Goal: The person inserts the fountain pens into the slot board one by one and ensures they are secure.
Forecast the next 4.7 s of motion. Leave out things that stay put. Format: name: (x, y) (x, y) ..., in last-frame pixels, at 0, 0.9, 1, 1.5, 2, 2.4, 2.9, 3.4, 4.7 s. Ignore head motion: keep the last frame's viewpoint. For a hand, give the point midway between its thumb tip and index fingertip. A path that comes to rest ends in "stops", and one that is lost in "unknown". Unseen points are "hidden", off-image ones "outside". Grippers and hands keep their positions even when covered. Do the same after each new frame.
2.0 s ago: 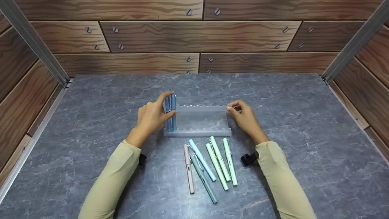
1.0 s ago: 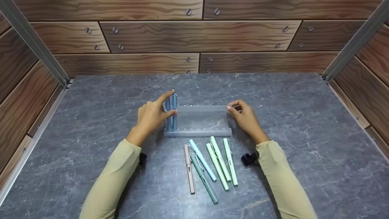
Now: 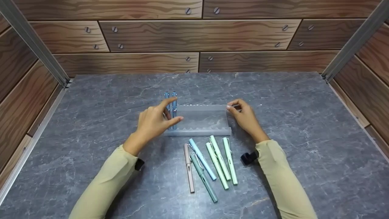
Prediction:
pale pink fountain pen: (189, 168) (189, 168) (189, 168) (189, 168) (189, 168) (189, 168) (189, 168) (184, 168) (179, 162)
left hand: (187, 111) (198, 135) (199, 137) (198, 146) (198, 150) (197, 153) (195, 156) (196, 154) (193, 148)

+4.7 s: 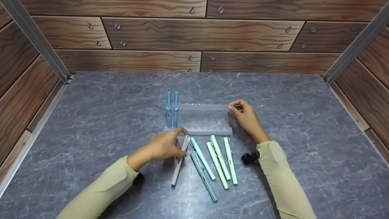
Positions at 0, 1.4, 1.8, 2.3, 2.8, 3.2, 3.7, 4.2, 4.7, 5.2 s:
pale pink fountain pen: (180, 161) (181, 138) (183, 131) (184, 125) (184, 120) (184, 116) (184, 114) stops
left hand: (194, 147) (193, 125) (193, 118) (195, 113) (194, 110) (193, 107) stops

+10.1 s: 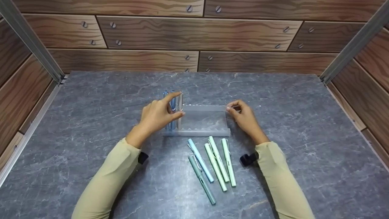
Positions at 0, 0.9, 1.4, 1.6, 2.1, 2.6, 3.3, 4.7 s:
left hand: (190, 106) (196, 130) (197, 142) (197, 146) (200, 155) (202, 162) (201, 164) (201, 165)

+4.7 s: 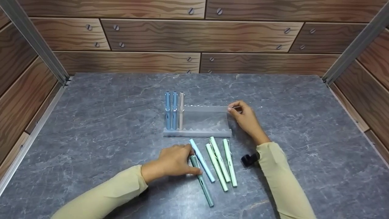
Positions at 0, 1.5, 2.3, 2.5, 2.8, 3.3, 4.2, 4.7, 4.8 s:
dark green fountain pen: (202, 181) (199, 181) (202, 180) (202, 179) (203, 180) (202, 178) (196, 157) (197, 143) (197, 140)
left hand: (202, 166) (202, 166) (205, 163) (206, 163) (206, 164) (207, 161) (203, 142) (204, 128) (204, 125)

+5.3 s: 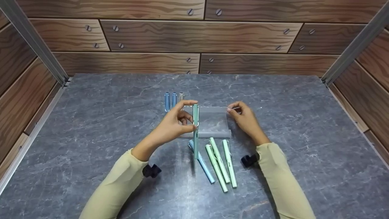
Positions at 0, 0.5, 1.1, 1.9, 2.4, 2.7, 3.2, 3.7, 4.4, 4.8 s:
dark green fountain pen: (196, 132) (194, 127) (189, 120) (186, 114) (185, 112) (185, 112) (186, 113) stops
left hand: (203, 118) (201, 114) (195, 108) (192, 104) (190, 104) (190, 104) (192, 106) (193, 108) stops

